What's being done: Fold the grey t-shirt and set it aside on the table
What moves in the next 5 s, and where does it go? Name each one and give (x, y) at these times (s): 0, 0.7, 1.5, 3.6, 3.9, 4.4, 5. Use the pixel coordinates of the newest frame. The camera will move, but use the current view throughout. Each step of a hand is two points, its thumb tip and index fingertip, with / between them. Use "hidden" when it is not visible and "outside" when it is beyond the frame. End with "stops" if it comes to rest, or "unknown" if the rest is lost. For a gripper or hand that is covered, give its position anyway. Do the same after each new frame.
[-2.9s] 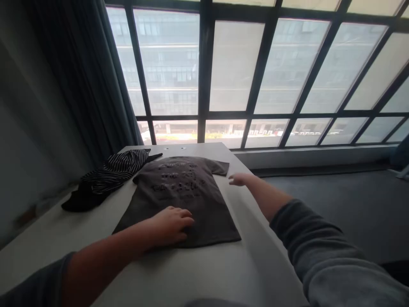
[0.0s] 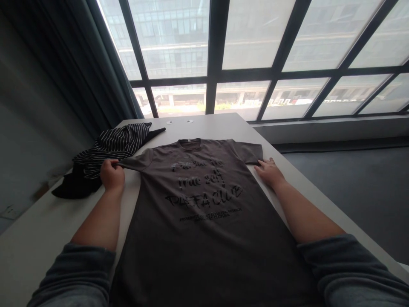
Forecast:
left hand: (121, 167)/(122, 163) (133, 174)/(127, 172) (127, 166)/(120, 163) unknown
right hand: (255, 167)/(258, 161) (256, 166)/(257, 161) (256, 166)/(255, 161) (253, 166)/(250, 160) (253, 166)/(250, 160) (261, 165)/(260, 163) (258, 164)/(259, 158)

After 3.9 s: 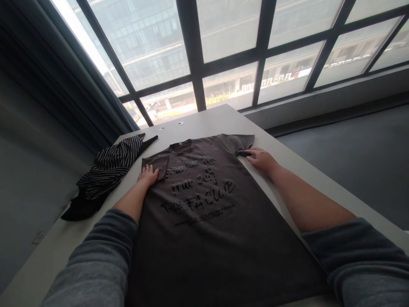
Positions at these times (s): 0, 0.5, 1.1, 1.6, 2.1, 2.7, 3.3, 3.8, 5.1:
left hand: (158, 169)/(152, 165) (163, 161)/(157, 159) (186, 156)/(181, 154) (200, 151)/(194, 147) (198, 183)/(195, 172) (172, 232)/(173, 213) (149, 248)/(143, 231) (162, 191)/(152, 186) (161, 191)/(153, 186)
right hand: (247, 157)/(243, 152) (255, 154)/(254, 152) (252, 154)/(253, 148) (250, 155)/(251, 149) (250, 155)/(254, 148) (221, 185)/(214, 174) (224, 182)/(220, 171) stops

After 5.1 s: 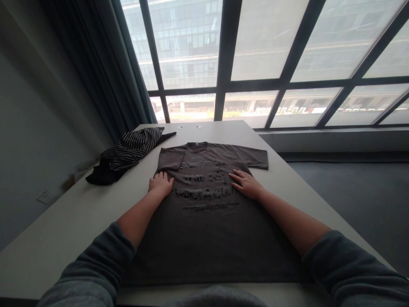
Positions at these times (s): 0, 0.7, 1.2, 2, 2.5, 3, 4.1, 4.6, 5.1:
left hand: (174, 177)/(167, 172) (171, 179)/(167, 171) (175, 216)/(181, 200) (140, 282)/(154, 251) (115, 281)/(122, 274) (114, 279)/(117, 273) (187, 191)/(186, 180) stops
right hand: (232, 184)/(229, 174) (231, 184)/(229, 174) (235, 203)/(231, 190) (267, 272)/(249, 248) (312, 281)/(289, 274) (297, 290)/(287, 286) (224, 182)/(227, 172) (215, 162)/(218, 155) (217, 151)/(219, 148)

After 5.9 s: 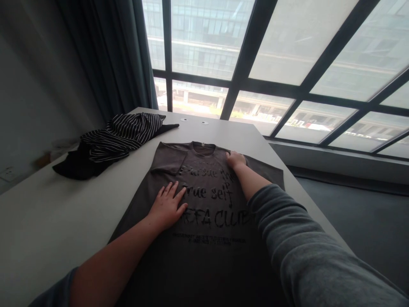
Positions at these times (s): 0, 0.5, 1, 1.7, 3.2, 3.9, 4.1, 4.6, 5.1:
right hand: (225, 153)/(229, 151) (233, 155)/(236, 151) (262, 166)/(262, 162) (281, 170)/(282, 170) (223, 170)/(221, 159) (222, 171)/(221, 164) (224, 172)/(225, 164) (222, 173)/(223, 166) (225, 176)/(220, 169)

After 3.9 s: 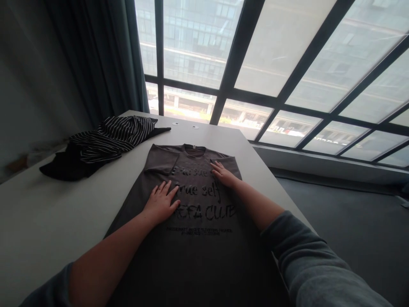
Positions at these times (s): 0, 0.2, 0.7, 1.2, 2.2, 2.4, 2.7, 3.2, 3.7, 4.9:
grey printed t-shirt: (199, 215) (199, 215) (194, 214) (193, 213) (198, 214) (199, 213) (200, 209) (200, 213) (197, 211) (189, 215)
right hand: (212, 171)/(211, 164) (214, 172)/(215, 165) (212, 173)/(212, 166) (215, 176)/(209, 169) (239, 181)/(239, 181) (240, 182)/(239, 179) (242, 183)/(238, 180) (234, 184)/(231, 178) (234, 189)/(230, 179) (234, 190)/(231, 179)

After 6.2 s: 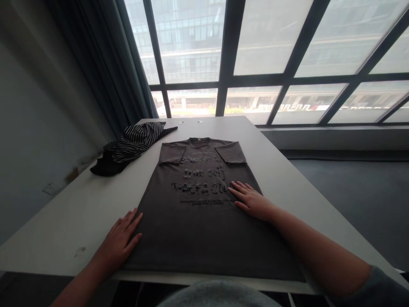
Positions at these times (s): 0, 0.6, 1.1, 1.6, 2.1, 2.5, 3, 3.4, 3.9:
left hand: (138, 233)/(142, 214) (130, 243)/(133, 232) (129, 242)/(132, 233) (145, 211)/(148, 207) (197, 175)/(193, 168) (192, 174)/(188, 167) (174, 173)/(169, 167) (167, 176)/(162, 170) (178, 208)/(180, 194)
right hand: (234, 201)/(228, 188) (212, 177)/(212, 166) (173, 189)/(178, 176) (132, 265)/(133, 232) (198, 179)/(200, 171) (205, 178)/(210, 169) (223, 175)/(229, 168) (224, 175)/(231, 168) (226, 175)/(234, 168)

